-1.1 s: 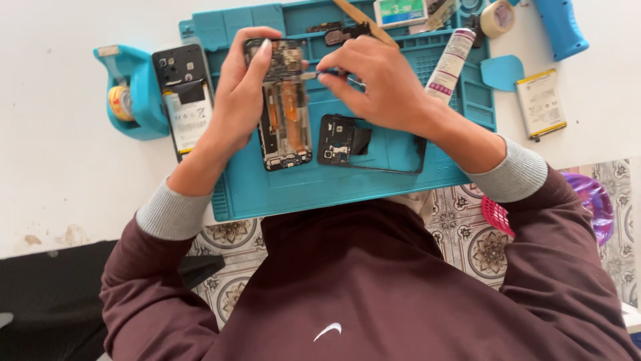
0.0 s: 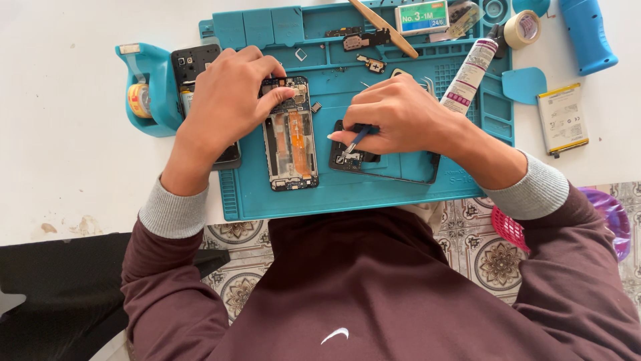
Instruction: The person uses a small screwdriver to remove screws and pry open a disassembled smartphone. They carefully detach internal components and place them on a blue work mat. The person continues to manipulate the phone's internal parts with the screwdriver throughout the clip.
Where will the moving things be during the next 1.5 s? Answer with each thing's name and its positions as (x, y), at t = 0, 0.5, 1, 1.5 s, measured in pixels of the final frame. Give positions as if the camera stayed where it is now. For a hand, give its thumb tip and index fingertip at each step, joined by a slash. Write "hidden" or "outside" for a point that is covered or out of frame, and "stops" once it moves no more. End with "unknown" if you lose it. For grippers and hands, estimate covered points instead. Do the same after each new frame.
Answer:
small blue screwdriver: (362, 135) (359, 136) (360, 140) (395, 109)
right hand: (338, 140)/(359, 131) (339, 141)/(359, 132) (342, 146)/(364, 136) (379, 159)/(376, 127)

